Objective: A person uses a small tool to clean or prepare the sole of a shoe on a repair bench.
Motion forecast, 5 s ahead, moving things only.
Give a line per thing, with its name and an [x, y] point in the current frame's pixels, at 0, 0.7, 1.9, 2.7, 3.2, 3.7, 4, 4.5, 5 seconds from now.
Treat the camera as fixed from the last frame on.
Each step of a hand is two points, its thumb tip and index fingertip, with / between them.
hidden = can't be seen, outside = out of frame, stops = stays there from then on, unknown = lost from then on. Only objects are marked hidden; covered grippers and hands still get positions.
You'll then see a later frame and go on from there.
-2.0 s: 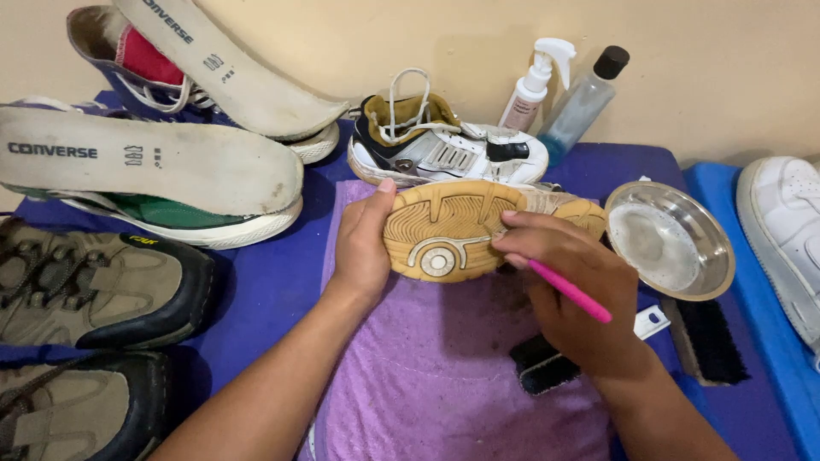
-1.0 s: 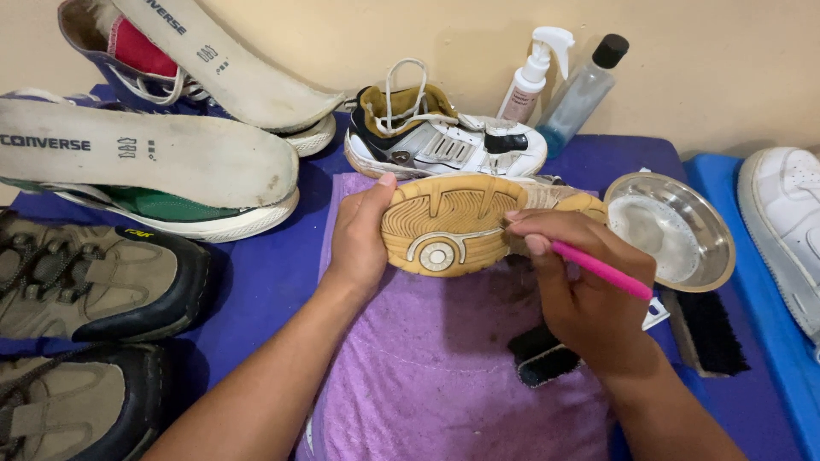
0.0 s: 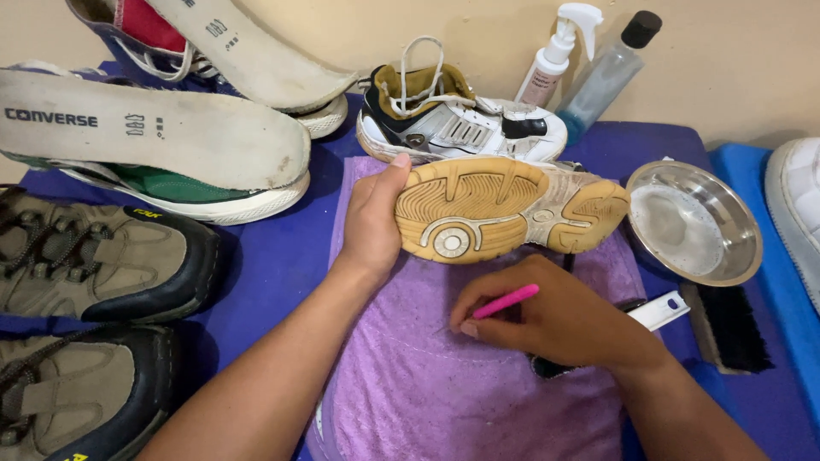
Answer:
pink-handled metal pick: [495, 307] [506, 295] [529, 252] [558, 234] [566, 242] [584, 261] [589, 258] [541, 355] [424, 423]
right hand: [459, 333]/[455, 332] [469, 323]/[470, 327] [491, 277]/[492, 298] [542, 264]/[487, 293] [529, 272]/[490, 307] [494, 285]/[476, 290] [499, 279]/[481, 283] [499, 312]/[480, 320] [466, 393]/[456, 363]

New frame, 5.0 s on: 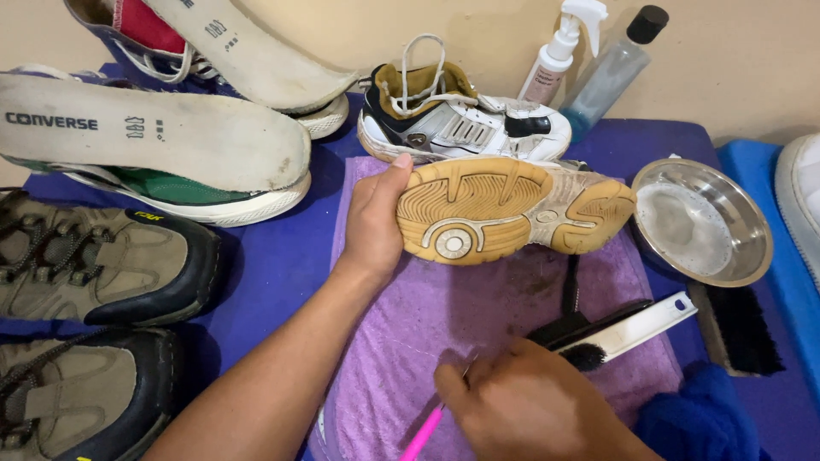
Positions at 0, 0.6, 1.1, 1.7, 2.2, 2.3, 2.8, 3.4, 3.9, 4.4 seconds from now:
white sneaker with tan rubber sole: [514, 207] [507, 211] [517, 214] [516, 214] [514, 216] [513, 215] [507, 221] [509, 219] [518, 214] [527, 224]
pink-handled metal pick: [428, 426] [692, 253] [582, 282] [584, 265] [575, 252] [573, 252] [574, 189] [614, 191] [606, 254] [666, 166]
left hand: [405, 158]/[425, 202] [380, 159]/[415, 180] [438, 181]/[456, 153] [470, 189]/[468, 184] [467, 185]/[468, 182] [467, 185]/[468, 182] [469, 185]/[468, 184] [467, 190]/[468, 178] [509, 240]/[504, 234] [488, 239]/[471, 247]
right hand: [471, 396]/[460, 366] [600, 200]/[577, 197] [526, 231]/[520, 215] [511, 226]/[510, 221] [507, 217]/[508, 215] [505, 216]/[506, 212] [506, 196]/[506, 199] [529, 206]/[523, 211] [517, 246]/[527, 240] [623, 192]/[610, 213]

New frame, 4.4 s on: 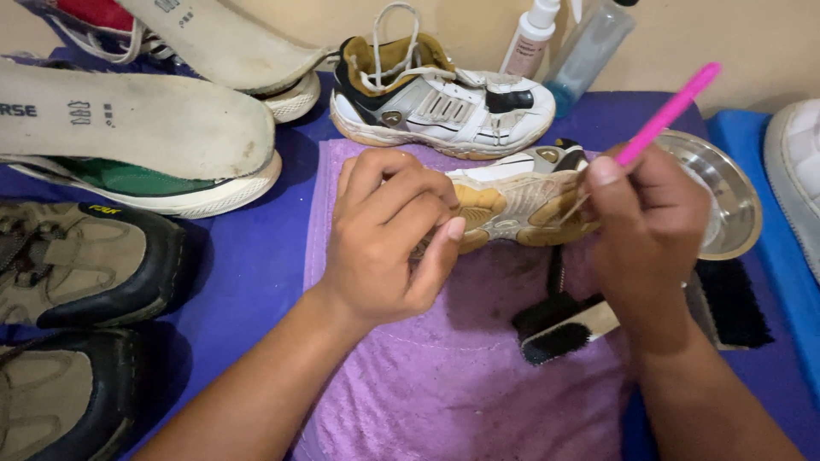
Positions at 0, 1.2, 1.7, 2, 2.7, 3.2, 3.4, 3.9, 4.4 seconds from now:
white sneaker with tan rubber sole: [500, 200] [499, 186] [491, 182] [491, 178] [490, 182] stops
pink-handled metal pick: [648, 133] [588, 198] [574, 201] [572, 205] [581, 193] [580, 195] [571, 203] [564, 203] [558, 200]
left hand: [458, 218]/[442, 227] [443, 189]/[449, 137] [432, 177]/[439, 122] [421, 171]/[427, 124] [423, 171]/[429, 129] [427, 174]/[433, 133] stops
right hand: [604, 163]/[592, 186] [531, 178]/[534, 174] [518, 183]/[520, 180] [516, 189]/[517, 182] [531, 172]/[528, 173] [530, 171]/[528, 167] [525, 175]/[520, 172] [521, 181]/[517, 181] [508, 187]/[507, 191]

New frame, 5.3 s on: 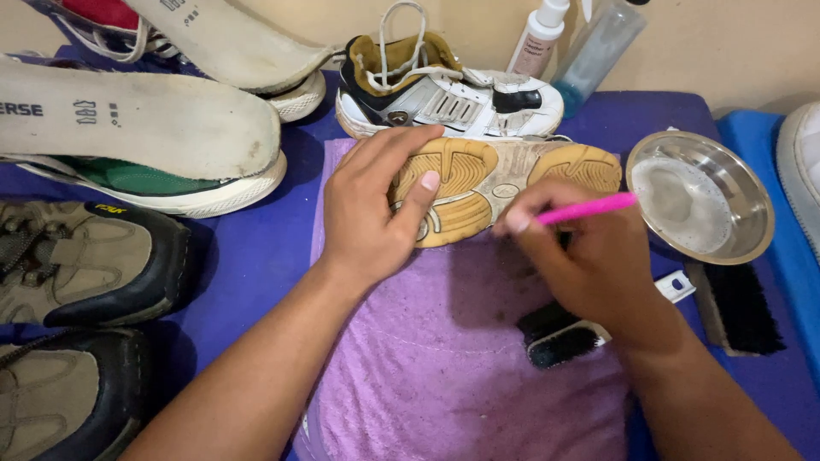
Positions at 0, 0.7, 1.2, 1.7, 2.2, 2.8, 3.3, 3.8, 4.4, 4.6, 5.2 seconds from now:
pink-handled metal pick: [573, 213] [532, 244] [587, 208] [683, 192] [690, 186] [645, 175] [629, 164] [622, 169] [621, 163] [632, 152] [522, 287]
left hand: [432, 172]/[439, 131] [394, 150]/[417, 133] stops
right hand: [512, 212]/[506, 230] [486, 257]/[471, 276] [546, 209]/[495, 232] [679, 131]/[658, 132] [672, 129]/[656, 103] [576, 164]/[577, 160] [569, 163]/[584, 153] [562, 167]/[577, 164] [561, 168]/[574, 164] [567, 158]/[578, 163] [475, 321]/[494, 312]

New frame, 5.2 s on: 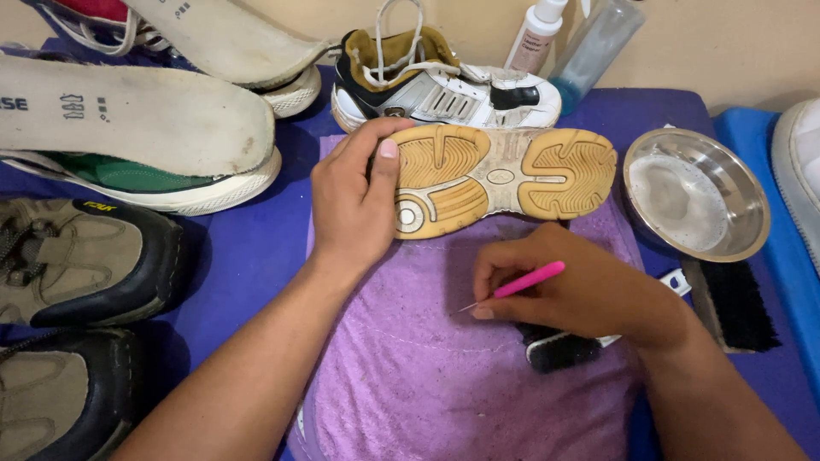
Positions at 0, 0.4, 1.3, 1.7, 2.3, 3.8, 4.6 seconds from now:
white sneaker with tan rubber sole: [497, 177] [495, 177] [493, 174] [513, 129] [499, 203] [482, 278] [468, 310]
pink-handled metal pick: [519, 284] [632, 200] [646, 168] [668, 174] [577, 186] [596, 202] [647, 294]
left hand: [387, 141]/[409, 127] [387, 141]/[408, 126] [419, 153]/[404, 125] [395, 147]/[393, 130] [431, 194]/[434, 212] [465, 184]/[456, 118] [439, 246]/[447, 172]
right hand: [473, 318]/[491, 309] [551, 197]/[566, 201] [594, 141]/[634, 119] [611, 155]/[685, 98] [526, 215]/[572, 124] [607, 196]/[615, 123] [556, 264]/[546, 247]

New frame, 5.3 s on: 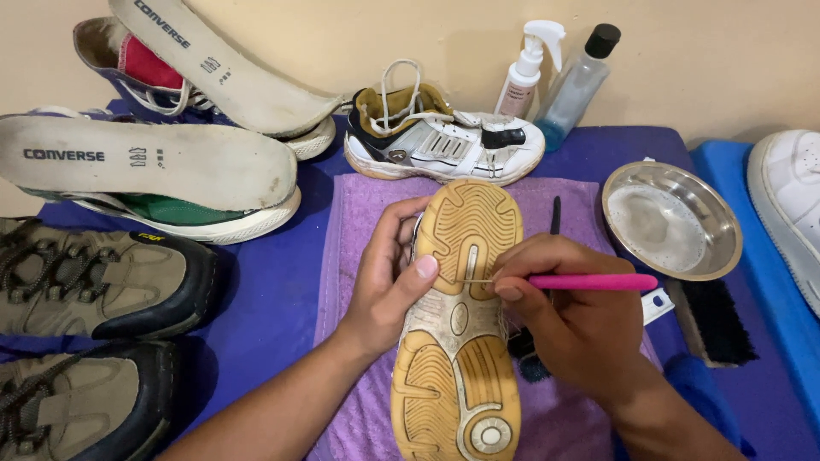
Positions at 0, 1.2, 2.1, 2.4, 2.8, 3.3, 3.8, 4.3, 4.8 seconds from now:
pink-handled metal pick: [573, 282] [583, 291] [579, 285] [588, 275] [565, 292] [526, 286] [520, 291] stops
left hand: [431, 261]/[433, 203] [419, 241]/[432, 209] [421, 238]/[436, 209] [432, 246]/[441, 209] [437, 244]/[440, 211] [452, 247]/[438, 215] stops
right hand: [501, 279]/[501, 283] [521, 289]/[508, 297] [527, 282]/[511, 278] [530, 275]/[549, 258] [503, 301]/[509, 294] [470, 311]/[467, 316] [462, 317]/[460, 319] stops

